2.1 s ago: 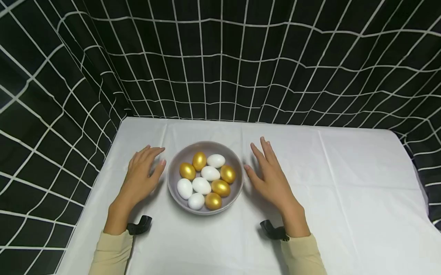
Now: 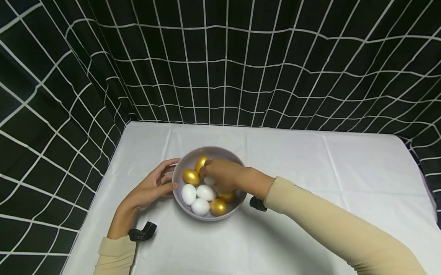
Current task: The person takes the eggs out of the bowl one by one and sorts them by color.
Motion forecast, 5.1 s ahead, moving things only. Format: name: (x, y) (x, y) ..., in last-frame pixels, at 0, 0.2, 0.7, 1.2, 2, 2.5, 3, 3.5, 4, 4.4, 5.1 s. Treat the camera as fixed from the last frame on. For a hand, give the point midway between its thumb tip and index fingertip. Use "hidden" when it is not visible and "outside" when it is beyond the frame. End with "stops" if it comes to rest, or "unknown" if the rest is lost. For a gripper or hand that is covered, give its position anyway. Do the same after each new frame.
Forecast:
white egg: (209, 180) (210, 181) (213, 178) (223, 168) (257, 156) (260, 163) (256, 165) (256, 164) (261, 164) stops
right hand: (221, 179) (220, 179) (224, 175) (231, 167) (263, 154) (264, 160) (262, 161) (262, 157) (260, 153) (260, 151) (228, 160)

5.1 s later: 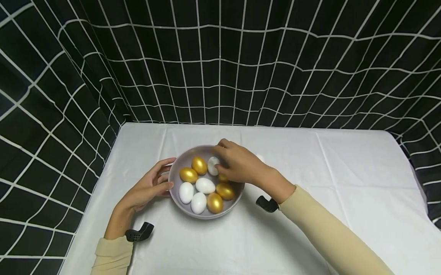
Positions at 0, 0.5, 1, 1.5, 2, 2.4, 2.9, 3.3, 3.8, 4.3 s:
white egg: (214, 166) (211, 168) (212, 165) (213, 162) (213, 158) (238, 149) (265, 154) (272, 158) (270, 161) (268, 162)
right hand: (224, 158) (220, 165) (219, 165) (221, 165) (223, 157) (245, 148) (270, 152) (276, 154) (274, 157) (272, 159)

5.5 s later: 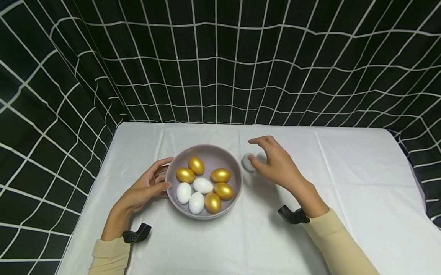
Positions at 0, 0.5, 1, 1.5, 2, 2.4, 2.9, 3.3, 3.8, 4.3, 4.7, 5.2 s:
white egg: (203, 186) (203, 186) (203, 186) (200, 185) (200, 185) (200, 183) (210, 175) (233, 158) (265, 152) (276, 153) (278, 159) (278, 161)
right hand: (257, 148) (232, 156) (217, 169) (208, 182) (210, 184) (211, 182) (218, 172) (241, 157) (271, 150) (280, 150) (282, 154) (281, 157)

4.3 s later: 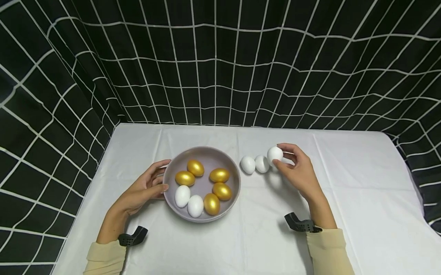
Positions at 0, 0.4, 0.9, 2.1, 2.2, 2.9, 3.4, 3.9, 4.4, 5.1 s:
right hand: (279, 152) (281, 156) (280, 160) (259, 151) (252, 153) (219, 171) (206, 179) (194, 190) (197, 197) (196, 194)

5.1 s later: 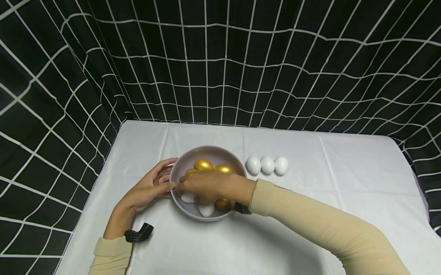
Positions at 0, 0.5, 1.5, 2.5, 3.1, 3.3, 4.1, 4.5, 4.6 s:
white egg: (188, 196) (192, 189) (224, 168) (267, 161) (295, 159) (298, 163) stops
right hand: (202, 193) (204, 188) (232, 166) (274, 158) (299, 155) (302, 157) (299, 162) (299, 160) (299, 158)

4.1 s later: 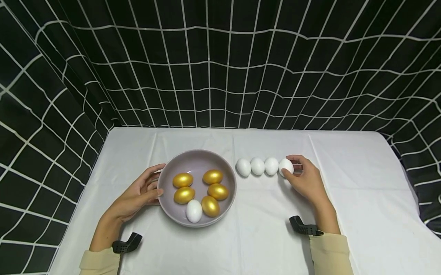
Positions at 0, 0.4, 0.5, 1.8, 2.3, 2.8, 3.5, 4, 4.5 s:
white egg: (194, 211) (194, 211) (194, 211) (194, 211) (194, 211) (194, 211) (185, 213) (186, 212) (185, 204)
right hand: (289, 161) (289, 159) (289, 158) (239, 159) (215, 176) (205, 203) (199, 206) (198, 206) (197, 200)

